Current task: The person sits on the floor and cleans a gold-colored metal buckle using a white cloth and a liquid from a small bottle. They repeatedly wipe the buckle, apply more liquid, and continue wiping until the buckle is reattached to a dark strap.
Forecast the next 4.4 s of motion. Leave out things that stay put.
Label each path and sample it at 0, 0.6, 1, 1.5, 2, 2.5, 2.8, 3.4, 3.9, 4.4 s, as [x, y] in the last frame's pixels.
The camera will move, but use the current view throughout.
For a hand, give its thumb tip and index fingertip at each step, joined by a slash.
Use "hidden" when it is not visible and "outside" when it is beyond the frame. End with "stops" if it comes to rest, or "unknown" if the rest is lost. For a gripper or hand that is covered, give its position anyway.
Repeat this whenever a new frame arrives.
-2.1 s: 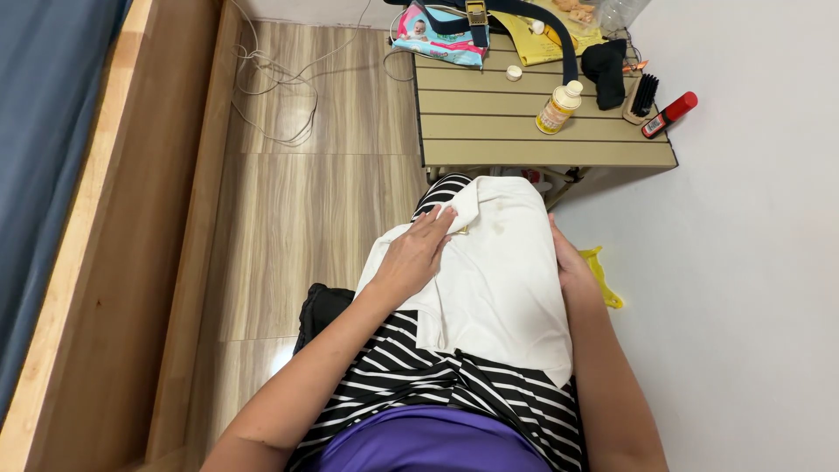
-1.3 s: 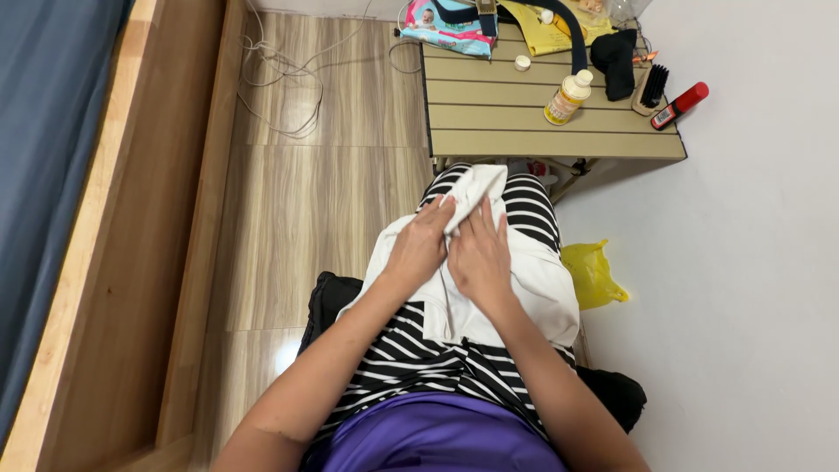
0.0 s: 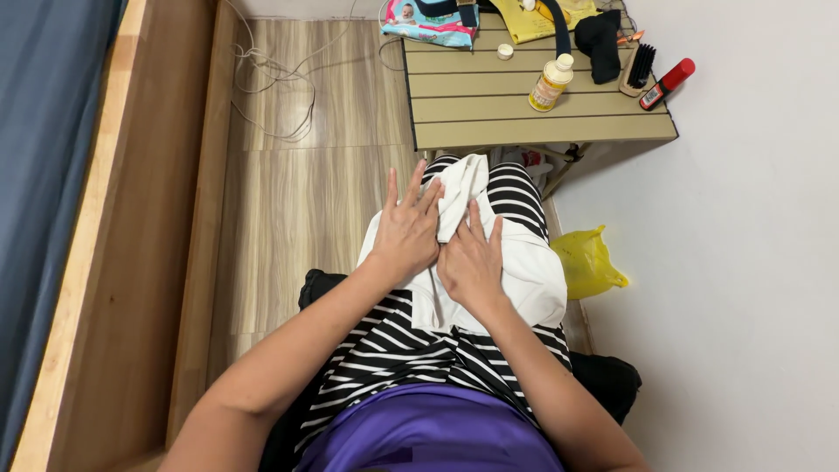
white cloth: [465, 252] [464, 257] [467, 260] [457, 247] stops
gold metal buckle: hidden hidden [451, 206] [447, 200] [434, 194] [436, 197] [436, 191] [438, 198] [442, 184] [453, 186]
left hand: [434, 227]/[434, 190] [435, 232]/[437, 194] [432, 216]/[438, 190] [409, 185]/[421, 192] [404, 182]/[418, 191] [401, 179]/[416, 186] [408, 175]/[417, 166] [411, 181]/[417, 178] [386, 168]/[394, 165] [391, 172]/[397, 172]
right hand: [445, 243]/[446, 203] [445, 237]/[451, 199] [462, 201]/[458, 195] [522, 186]/[505, 179] [459, 219]/[450, 210] [462, 224]/[457, 212] [462, 213]/[454, 200] [458, 207]/[451, 198] [462, 203]/[461, 191] [468, 175]/[463, 180]

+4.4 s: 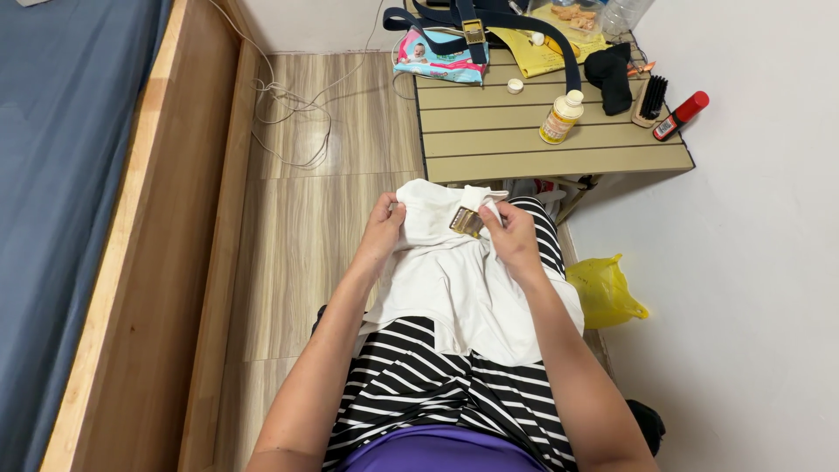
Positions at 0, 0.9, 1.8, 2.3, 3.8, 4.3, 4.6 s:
white cloth: [464, 278] [484, 272] [479, 271] [478, 277] [460, 283] [457, 284] [464, 291]
gold metal buckle: [467, 222] [446, 236] stops
small bottle with yellow label: [561, 118] [561, 118] [561, 118] [561, 118] [460, 217] [451, 215] [479, 203]
left hand: [404, 203]/[410, 203] [411, 217]/[408, 218] [421, 216]/[412, 215] [409, 196]/[404, 198] [418, 253]/[404, 184] stops
right hand: [481, 208]/[476, 212] [594, 208]/[609, 205] [509, 317]/[512, 305] [533, 139]/[579, 120] [485, 229]/[463, 199] [477, 230]/[460, 195] [479, 222]/[484, 186]

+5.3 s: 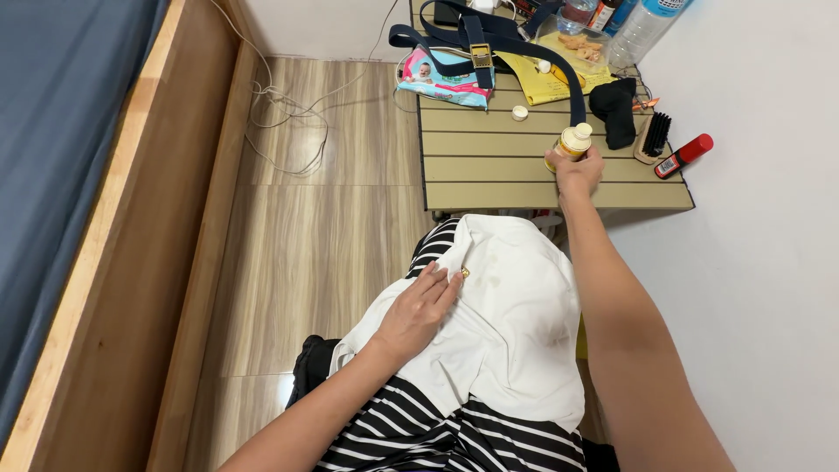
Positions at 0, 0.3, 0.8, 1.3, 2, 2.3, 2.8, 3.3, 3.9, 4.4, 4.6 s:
white cloth: [485, 321] [480, 327] [481, 314] [480, 317] [470, 328] [470, 326] [468, 322] [470, 312] [474, 315] stops
left hand: [443, 296]/[458, 269] [444, 289]/[466, 255] [422, 244]/[418, 222] [450, 264]/[448, 230] [451, 258]/[446, 259] [453, 273]/[453, 263] [445, 263]/[451, 252] [429, 244]/[426, 241] [435, 264]/[443, 252] [452, 267]/[459, 249] [452, 265]/[458, 248]
right hand: [547, 156]/[572, 149] [538, 180]/[583, 158] [570, 291]/[584, 276] [506, 237]/[515, 213] [469, 269]/[475, 259] [472, 267]/[477, 254] [463, 279]/[464, 270] [463, 241]/[466, 238] [471, 265]/[472, 259] [465, 270]/[475, 258] [467, 269]/[480, 259]

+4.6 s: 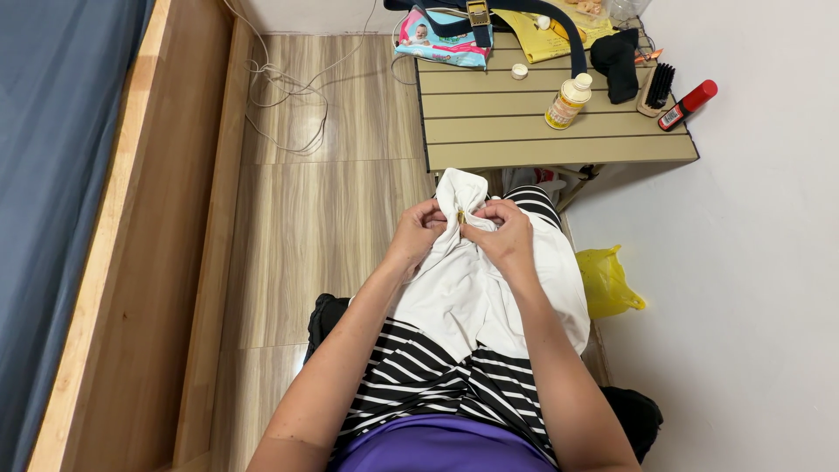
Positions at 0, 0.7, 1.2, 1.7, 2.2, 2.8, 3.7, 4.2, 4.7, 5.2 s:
gold metal buckle: [461, 219] [466, 229] [467, 225] [451, 217] [454, 217] [461, 211] [473, 203] [475, 212] [477, 221] hidden
left hand: [449, 226]/[455, 209] [454, 230]/[459, 215] [462, 224]/[465, 212] [450, 211]/[455, 196] [448, 213]/[455, 198] [447, 196]/[448, 209] [456, 208]/[461, 202] [474, 213]/[457, 215] [462, 219]/[464, 215] [474, 205]/[462, 213]
right hand: [464, 228]/[477, 218] [470, 234]/[477, 220] [472, 230]/[475, 218] [471, 218]/[465, 213] [461, 217]/[463, 204] [471, 210]/[472, 221] [481, 214]/[479, 200] [476, 230]/[473, 213] [490, 220]/[486, 202] [479, 225]/[477, 208]

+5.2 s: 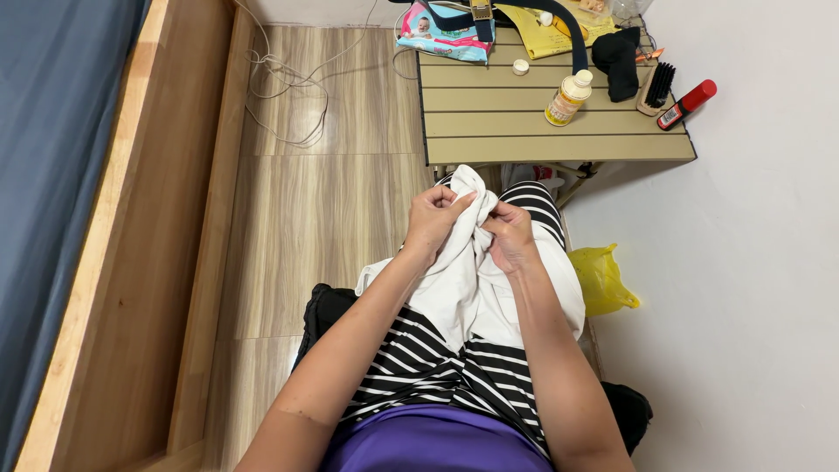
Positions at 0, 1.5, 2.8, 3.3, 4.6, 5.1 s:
white cloth: [472, 269] [468, 262] [490, 265] stops
gold metal buckle: hidden [498, 203] [490, 191] [490, 196] [488, 187] [491, 195]
left hand: [472, 199]/[460, 207] [435, 227]/[441, 208] [459, 196]/[464, 190] [472, 200]/[478, 183] [470, 198]/[468, 195] [468, 201]/[469, 196]
right hand: [476, 220]/[475, 202] [507, 210]/[507, 192] [487, 211]/[487, 195] [484, 217]/[486, 201] [492, 208]/[495, 199] [491, 206]/[498, 194]

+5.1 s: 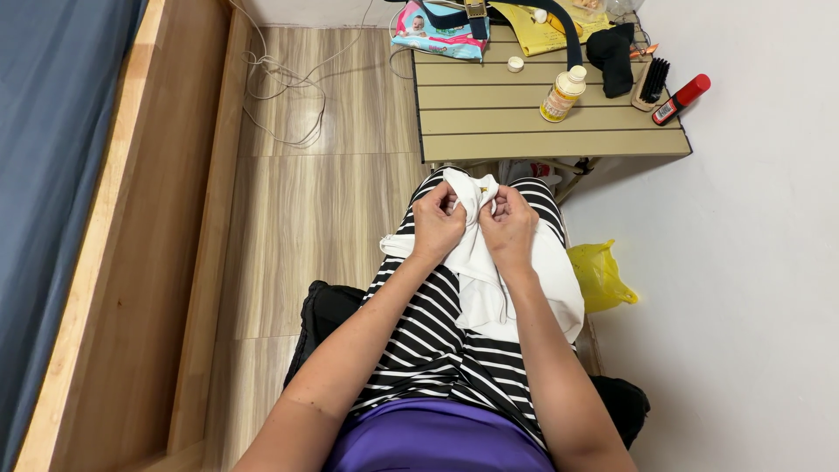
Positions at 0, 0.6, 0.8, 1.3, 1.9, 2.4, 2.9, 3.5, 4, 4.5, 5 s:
left hand: [462, 198]/[463, 194] [459, 198]/[461, 196] [459, 198]/[462, 193] [453, 198]/[463, 184] [466, 190]/[467, 188] [462, 202]/[469, 184] [461, 204]/[468, 195] [481, 207]/[486, 194] [469, 190]/[467, 184] [474, 213]/[480, 189] [467, 190]/[467, 189]

